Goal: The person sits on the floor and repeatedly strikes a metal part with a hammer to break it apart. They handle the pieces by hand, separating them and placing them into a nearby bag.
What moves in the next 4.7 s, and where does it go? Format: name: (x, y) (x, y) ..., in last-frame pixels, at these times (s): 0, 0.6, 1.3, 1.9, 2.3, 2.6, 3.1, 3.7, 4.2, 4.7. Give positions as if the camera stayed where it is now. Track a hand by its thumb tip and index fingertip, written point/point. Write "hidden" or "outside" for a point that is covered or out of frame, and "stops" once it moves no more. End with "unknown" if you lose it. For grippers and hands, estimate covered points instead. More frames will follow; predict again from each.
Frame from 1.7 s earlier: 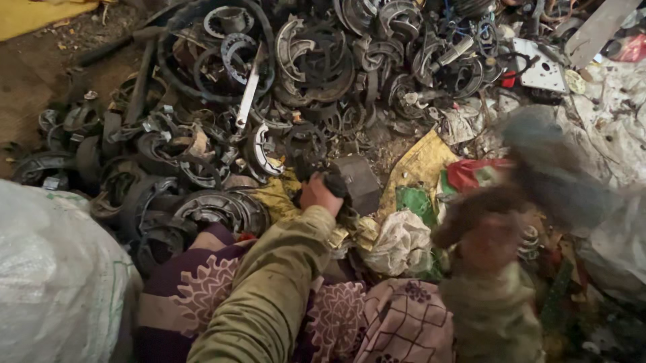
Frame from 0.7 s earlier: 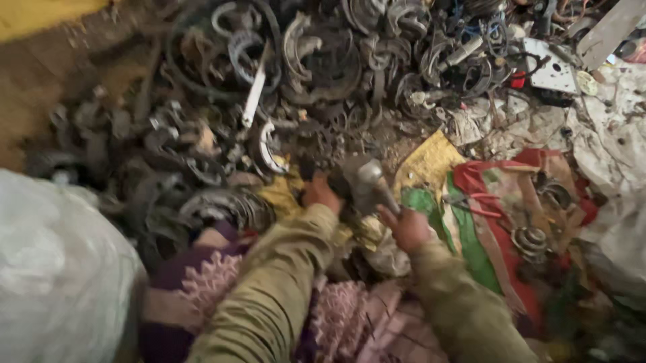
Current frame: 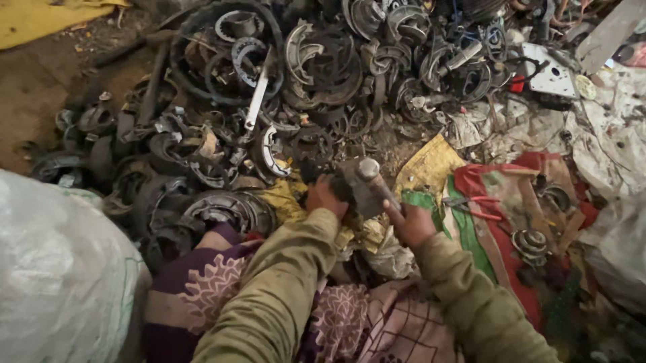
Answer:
short sledge hammer with wooden handle: (380, 187) (412, 203) (556, 206) (561, 179) (377, 189) (481, 154) (371, 179) (380, 190) (565, 188) (446, 169)
right hand: (383, 207)/(393, 220) (388, 205)/(397, 211) (540, 214)/(505, 185) (480, 198)/(477, 191) (378, 207)/(395, 215) (455, 195)/(436, 199) (379, 203)/(393, 211) (382, 211)/(392, 221) (413, 200)/(413, 200) (443, 191)/(431, 206)

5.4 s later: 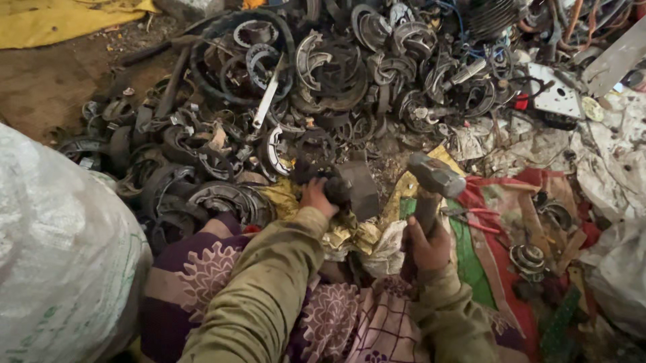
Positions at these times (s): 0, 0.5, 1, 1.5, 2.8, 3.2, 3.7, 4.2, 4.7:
short sledge hammer with wooden handle: (430, 194) (375, 198) (523, 195) (414, 185) (397, 203) stops
dark grey and olive rag: (336, 191) (337, 190) (336, 189) (338, 189) (365, 273) (362, 290) (285, 235) (296, 245) (279, 253)
curved metal brake shoe: hidden hidden hidden hidden hidden (366, 258) (437, 243) (390, 258) (383, 263)
left hand: (337, 206)/(324, 179) (340, 202)/(329, 179) (341, 195)/(330, 179) (339, 200)/(327, 180) (344, 260)/(338, 217) (350, 283)/(363, 234) (320, 251)/(317, 213) (366, 265)/(354, 243) (369, 262)/(357, 239)
right hand: (411, 219)/(412, 221) (366, 222)/(379, 224) (448, 206)/(440, 203) (410, 212)/(428, 211) (407, 256)/(410, 241) (376, 263)/(385, 245) (444, 242)/(448, 236) (406, 246)/(402, 240) (409, 253)/(400, 241)

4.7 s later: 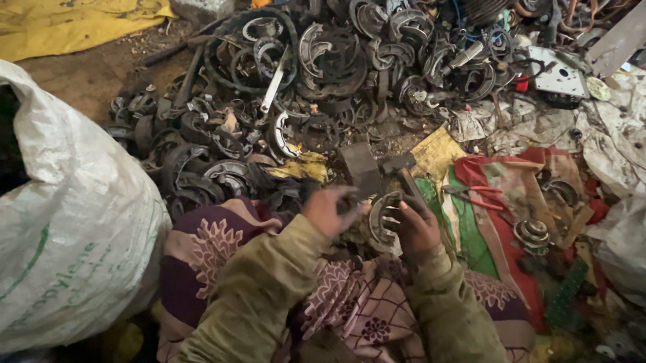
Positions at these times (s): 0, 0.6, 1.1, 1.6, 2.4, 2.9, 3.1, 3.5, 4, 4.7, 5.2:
dark grey and olive rag: (293, 197) (293, 197) (293, 197) (293, 197) (293, 197) (322, 222) (324, 214) (351, 174) (378, 166) (351, 206) (318, 221)
curved metal brake shoe: (383, 217) (359, 195) (365, 192) (370, 194) (376, 207) (443, 166) (459, 176) (467, 182) (434, 180) (412, 198) (395, 197)
left hand: (366, 208)/(356, 192) (342, 199)/(348, 177) (347, 203)/(346, 175) (351, 205)/(352, 177) (358, 212)/(363, 191) (323, 209)/(332, 191) (317, 211)/(325, 200) (297, 164)/(303, 139) (345, 156)/(336, 129) (349, 214)/(343, 185) (311, 204)/(319, 189)
right hand: (406, 205)/(398, 196) (417, 203)/(407, 196) (408, 207)/(399, 200) (403, 211)/(397, 199) (405, 213)/(403, 195) (454, 198)/(445, 194) (470, 204)/(460, 200) (480, 212)/(465, 208) (449, 218)/(434, 210) (414, 221)/(396, 212) (416, 221)/(393, 214)

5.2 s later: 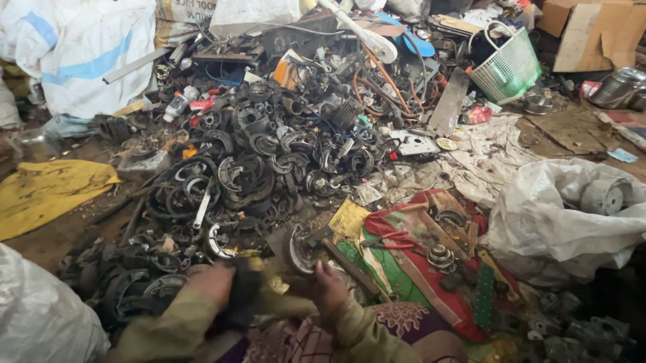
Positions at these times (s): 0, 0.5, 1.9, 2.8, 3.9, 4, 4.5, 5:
dark grey and olive rag: (250, 292) (259, 261) (268, 276) (272, 291) (273, 306) (266, 302) (282, 322) (272, 300)
curved metal brake shoe: (299, 250) (309, 249) (305, 257) hidden hidden hidden (289, 271) (288, 282)
left hand: (241, 279)/(247, 266) (234, 268)/(234, 237) (247, 290)/(238, 254) (269, 293)/(240, 259) (269, 317)/(256, 268) (263, 311)/(250, 266) (276, 337)/(270, 278) (269, 313)/(257, 271)
right hand: (320, 263)/(303, 264) (328, 263)/(317, 253) (321, 267)/(313, 264) (300, 293)/(299, 275) (299, 302)/(299, 281) (303, 302)/(303, 277) (308, 273)/(285, 277) (303, 288)/(307, 269)

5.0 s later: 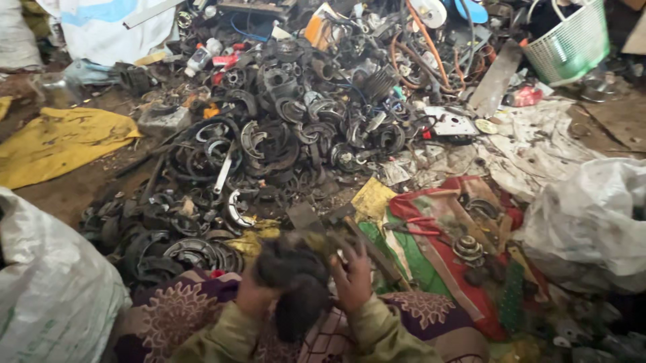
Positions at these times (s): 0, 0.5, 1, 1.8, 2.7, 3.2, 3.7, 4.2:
short sledge hammer with wooden handle: (359, 234) (359, 234) (359, 234) (358, 218) (362, 179) (357, 160) (317, 215) (317, 220)
dark grey and olive rag: (296, 277) (298, 282) (286, 249) (294, 232) (299, 232) stops
left hand: (294, 290)/(282, 247) (302, 301)/(289, 244) (295, 258)/(283, 227) (298, 229)/(289, 213) (297, 229)/(295, 225) (300, 233)/(295, 224) stops
right hand: (327, 268)/(331, 248) (315, 285)/(318, 261) (320, 272)/(321, 254) (361, 241)/(376, 230) (326, 215)/(338, 219) (339, 207)/(338, 219) (320, 232)/(330, 241) (320, 239)/(335, 249)

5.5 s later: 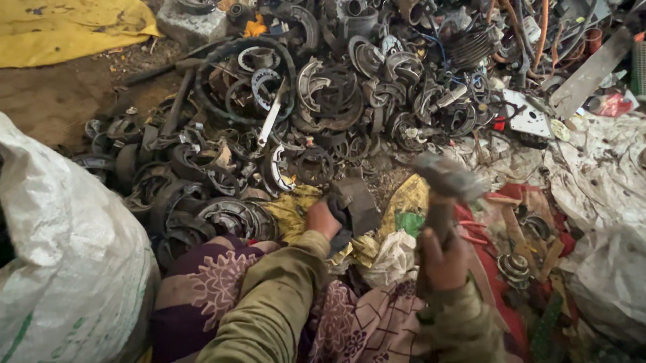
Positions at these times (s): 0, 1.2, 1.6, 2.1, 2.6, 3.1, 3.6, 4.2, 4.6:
short sledge hammer with wooden handle: (444, 200) (437, 196) (373, 205) (396, 221) (535, 221) (443, 190) (380, 206) (386, 211) (464, 209)
right hand: (427, 230)/(425, 236) (407, 234)/(414, 239) (371, 233)/(385, 239) (379, 238)/(390, 240) (436, 235)/(435, 234) (419, 230)/(418, 225) (378, 235)/(391, 248) (382, 238)/(394, 251) (433, 240)/(426, 239)

